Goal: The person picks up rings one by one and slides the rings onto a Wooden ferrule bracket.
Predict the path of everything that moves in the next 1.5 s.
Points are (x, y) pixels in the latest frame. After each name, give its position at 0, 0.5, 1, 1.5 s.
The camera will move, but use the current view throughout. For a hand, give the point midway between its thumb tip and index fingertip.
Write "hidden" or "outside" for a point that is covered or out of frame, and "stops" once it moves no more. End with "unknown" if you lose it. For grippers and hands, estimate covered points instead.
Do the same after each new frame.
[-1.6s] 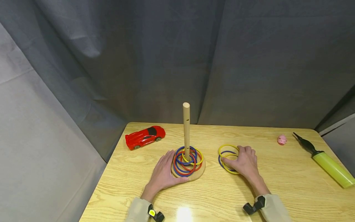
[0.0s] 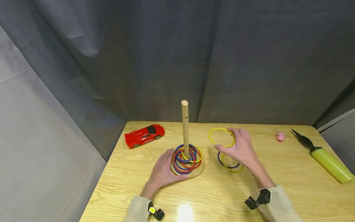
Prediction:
yellow plastic ring: (221, 138) (218, 124) (214, 112) (201, 100)
right hand: (226, 137) (221, 124) (217, 114) (206, 102)

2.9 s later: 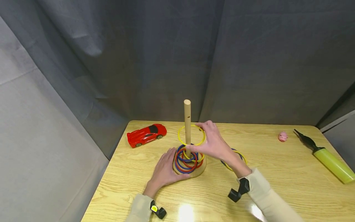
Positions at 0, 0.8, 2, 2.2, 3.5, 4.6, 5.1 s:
yellow plastic ring: (191, 136) (189, 150) (187, 152) stops
right hand: (196, 135) (194, 149) (206, 154) (212, 156) (238, 158) (239, 159) (238, 154)

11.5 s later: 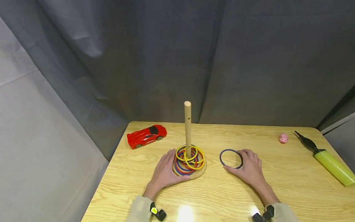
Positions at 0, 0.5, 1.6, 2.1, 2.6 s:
blue plastic ring: (231, 159) (231, 159) (228, 149) (225, 133) (219, 112)
right hand: (235, 158) (235, 158) (232, 149) (229, 134) (223, 113)

